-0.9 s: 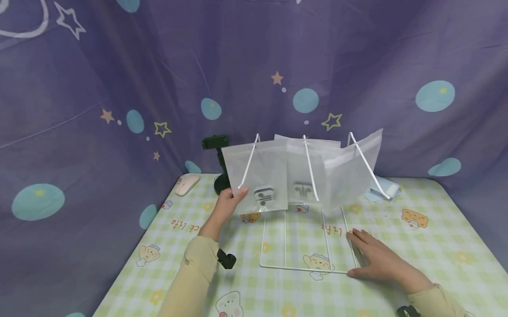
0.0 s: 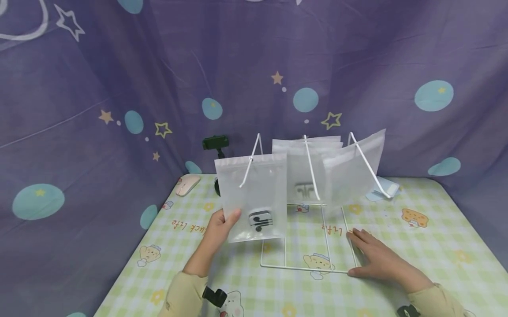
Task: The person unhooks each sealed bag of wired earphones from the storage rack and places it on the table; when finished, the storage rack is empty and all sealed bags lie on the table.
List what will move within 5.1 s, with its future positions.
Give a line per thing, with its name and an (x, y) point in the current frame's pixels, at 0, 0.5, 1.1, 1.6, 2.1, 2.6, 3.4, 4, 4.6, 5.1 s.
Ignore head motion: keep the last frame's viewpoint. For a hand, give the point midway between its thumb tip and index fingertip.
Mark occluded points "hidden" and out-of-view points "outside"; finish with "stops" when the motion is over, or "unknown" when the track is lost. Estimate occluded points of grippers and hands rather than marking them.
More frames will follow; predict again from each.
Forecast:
sealed bag of black earphones: (254, 197) (247, 216) (238, 226) (194, 207) (199, 208) (227, 226) (238, 231) (231, 227) stops
left hand: (235, 212) (227, 230) (216, 237) (185, 225) (184, 222) (206, 229) (213, 234) (208, 233) (254, 202) (270, 183)

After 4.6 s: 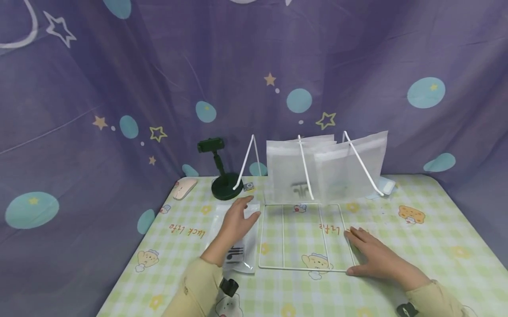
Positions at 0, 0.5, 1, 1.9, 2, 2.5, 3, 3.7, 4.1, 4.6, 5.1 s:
white sealed bag of gray earphones: (294, 172) (294, 172) (294, 172) (294, 179) (295, 180) (300, 196) (301, 216) (300, 238) (244, 223) (168, 206) (171, 230)
left hand: (250, 204) (266, 184) (272, 191) (271, 195) (270, 196) (269, 207) (266, 233) (255, 252) (208, 238) (142, 225) (144, 233)

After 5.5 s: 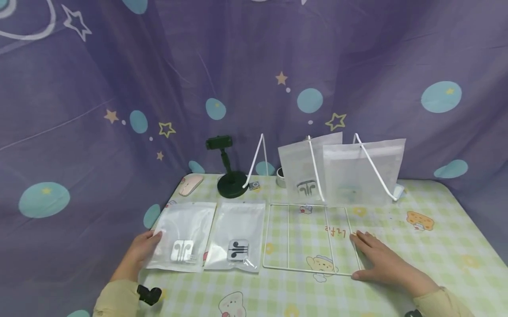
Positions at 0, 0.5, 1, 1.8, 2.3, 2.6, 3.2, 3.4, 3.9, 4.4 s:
left hand: (155, 232) (158, 232) (165, 221) (268, 247) unknown

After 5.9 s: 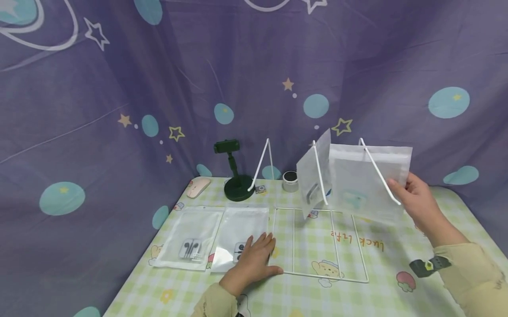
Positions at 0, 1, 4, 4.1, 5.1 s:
white sealed bag of mint earphones: (368, 182) (384, 210) (401, 250) (400, 250) (386, 250)
right hand: (382, 180) (403, 203) (411, 229) (412, 230) (397, 213)

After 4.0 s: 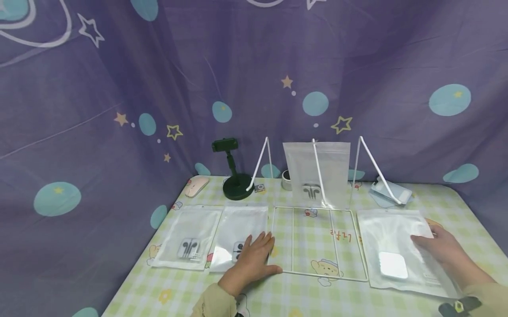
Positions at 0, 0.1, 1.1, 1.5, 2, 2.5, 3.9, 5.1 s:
white sealed bag of mint earphones: (402, 251) (402, 251) (389, 254) stops
translucent sealed bag of dark earphones: (317, 174) (317, 174) (317, 174) (317, 174) (317, 174) (317, 174) (327, 188) (339, 228)
right hand: (411, 228) (412, 229) (397, 212) (366, 193) (342, 182) (333, 178) (341, 192) (356, 225)

